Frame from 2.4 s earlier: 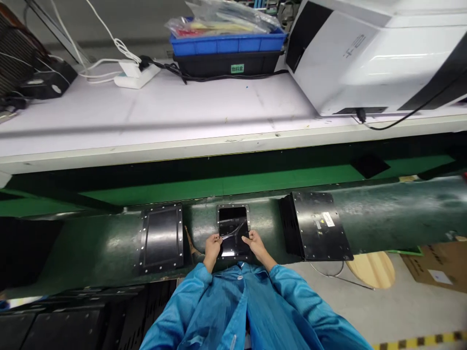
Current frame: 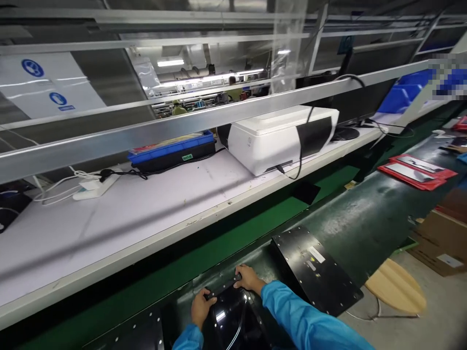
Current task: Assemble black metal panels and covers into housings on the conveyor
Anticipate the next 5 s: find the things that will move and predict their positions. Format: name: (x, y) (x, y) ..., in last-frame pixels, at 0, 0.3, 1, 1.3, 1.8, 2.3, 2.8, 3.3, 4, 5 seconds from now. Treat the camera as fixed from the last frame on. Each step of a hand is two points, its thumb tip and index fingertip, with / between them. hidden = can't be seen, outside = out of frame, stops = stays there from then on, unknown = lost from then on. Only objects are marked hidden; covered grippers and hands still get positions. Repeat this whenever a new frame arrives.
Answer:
plain black cover plate: (131, 337) (131, 337) outside outside (208, 334) (234, 326) (238, 329) (307, 265) (311, 257) (311, 257)
black windowed base panel: (233, 319) (229, 309) (232, 312) (232, 312) (232, 312) (234, 336) (240, 338) (308, 271) hidden hidden
glossy black sheet: (233, 319) (229, 311) (234, 300) (234, 300) (234, 300) hidden hidden hidden hidden hidden
black cover plate with white labels: hidden hidden hidden hidden outside outside outside outside outside (210, 339)
right hand: (237, 288)/(235, 275) (237, 285)/(236, 276) (239, 274)/(239, 273) (237, 304)/(237, 309) (227, 314)/(228, 327) (256, 314)/(256, 311) (250, 297)/(255, 303) (322, 246)/(326, 255) (263, 271)/(263, 269) (204, 334)/(208, 325)

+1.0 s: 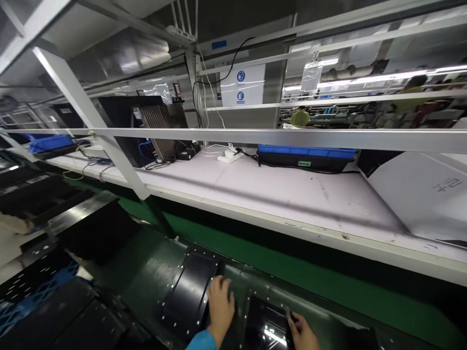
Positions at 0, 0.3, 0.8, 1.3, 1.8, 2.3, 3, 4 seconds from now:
plain black cover plate: (190, 290) (188, 291) (238, 327) outside outside outside outside outside
black windowed base panel: (269, 329) (269, 329) (269, 329) outside outside outside hidden hidden
black cover plate with white labels: hidden hidden (184, 291) (184, 291) (184, 291) (184, 291) (187, 291) (241, 334)
left hand: (228, 295)/(228, 282) (195, 314)/(197, 289) (225, 321)/(221, 318) (237, 345)/(235, 338) outside outside (184, 284)/(169, 284) (241, 319)/(249, 323)
right hand: (290, 320)/(288, 319) (274, 343)/(270, 347) (265, 338)/(256, 348) outside outside outside outside (240, 324)/(243, 322)

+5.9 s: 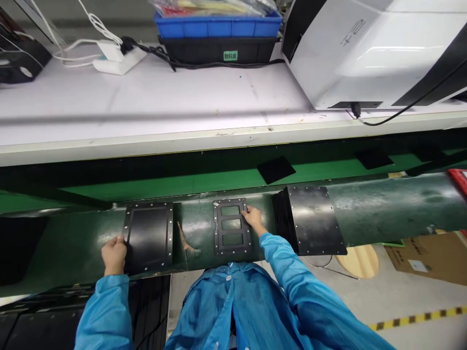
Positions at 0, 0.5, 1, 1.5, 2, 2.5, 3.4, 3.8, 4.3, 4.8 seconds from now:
black cover plate with white labels: (149, 236) (157, 231) stops
glossy black sheet: (276, 170) (276, 170) (266, 166) (233, 210) (233, 238) (234, 227) (234, 227) (234, 225) (232, 233) (228, 226)
left hand: (123, 236)/(125, 239) (141, 232)/(139, 233) (184, 228)/(182, 229) (220, 219)/(223, 215) (225, 251)/(224, 246) (220, 247)/(216, 253) stops
right hand: (243, 213)/(243, 212) (260, 179)/(273, 183) (264, 169)/(267, 171) (241, 220)/(242, 221) (237, 230)/(240, 229) (234, 218)/(238, 219) (246, 250)/(251, 245) (249, 250)/(253, 247) (247, 259)/(248, 250) (240, 218)/(240, 210)

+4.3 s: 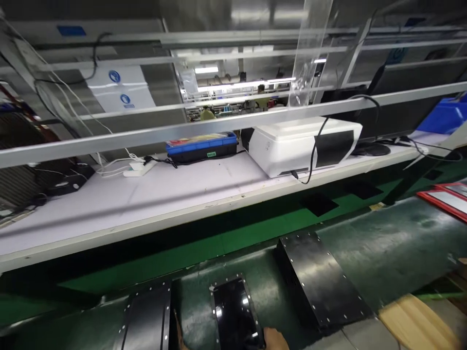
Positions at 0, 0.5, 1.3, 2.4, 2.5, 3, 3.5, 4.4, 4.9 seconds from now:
black cover plate with white labels: (147, 317) (147, 317) (147, 317) (157, 321) (184, 315) (229, 314) (235, 316) (320, 271) (319, 273)
black windowed base panel: (236, 313) (229, 299) (227, 287) (225, 310) (225, 310) (228, 320) (235, 319) (320, 276) hidden
glossy black sheet: (236, 311) (229, 299) (227, 286) (225, 303) (225, 303) hidden hidden hidden hidden
black cover plate with yellow sticker: hidden hidden hidden (134, 334) (134, 334) (134, 334) (134, 334) (134, 334) (127, 344)
right hand: outside/(260, 337) (241, 284)/(239, 274) (240, 278)/(240, 275) (217, 309)/(219, 310) (216, 305)/(216, 308) (248, 308)/(248, 309) (252, 297)/(255, 301) (334, 260)/(340, 262) (175, 319)/(184, 315)

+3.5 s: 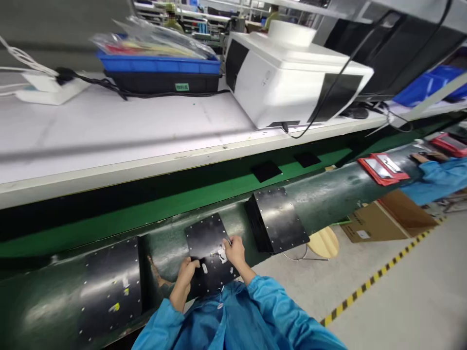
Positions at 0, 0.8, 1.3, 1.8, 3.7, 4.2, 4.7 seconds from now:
black cover plate with white labels: (211, 253) (284, 217) stops
black windowed base panel: (212, 257) (284, 220) hidden hidden hidden hidden hidden
black cover plate with yellow sticker: (111, 290) (111, 290) (111, 285) (163, 266) (123, 277) stops
black windowed base panel: hidden hidden hidden (193, 244) (212, 243) stops
glossy black sheet: (266, 171) (266, 171) (266, 171) (266, 171) (266, 171) (239, 175) (233, 172)
left hand: (199, 261)/(199, 260) (178, 239)/(175, 232) (126, 266)/(100, 278) (168, 248)/(170, 246) (93, 284)/(94, 287) (195, 263)/(196, 261) (209, 258)/(207, 262)
right hand: (227, 239)/(229, 241) (297, 209)/(300, 210) (153, 263)/(162, 258) (176, 247)/(180, 250) (223, 223)/(224, 223) (232, 184)/(241, 188) (231, 182)/(234, 184)

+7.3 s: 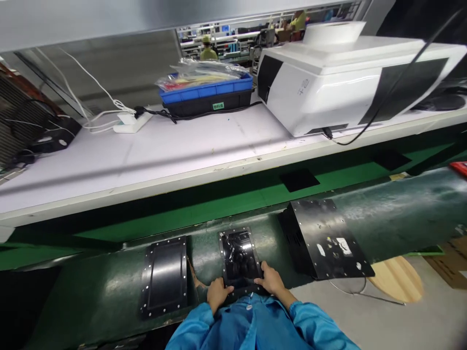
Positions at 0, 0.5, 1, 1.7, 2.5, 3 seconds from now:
black windowed base panel: (240, 262) (241, 264) (241, 263) (239, 249) (231, 241) (236, 263)
glossy black sheet: (239, 256) (240, 259) (240, 260) (237, 249) (230, 242) (236, 259)
left hand: (230, 288)/(226, 288) (230, 287)/(226, 285) (229, 287)/(223, 284) (225, 244)/(219, 236) (218, 236)/(216, 232) (178, 278)/(169, 264)
right hand: (257, 283)/(260, 272) (259, 281)/(264, 279) (257, 276)/(261, 273) (245, 235)/(246, 230) unknown

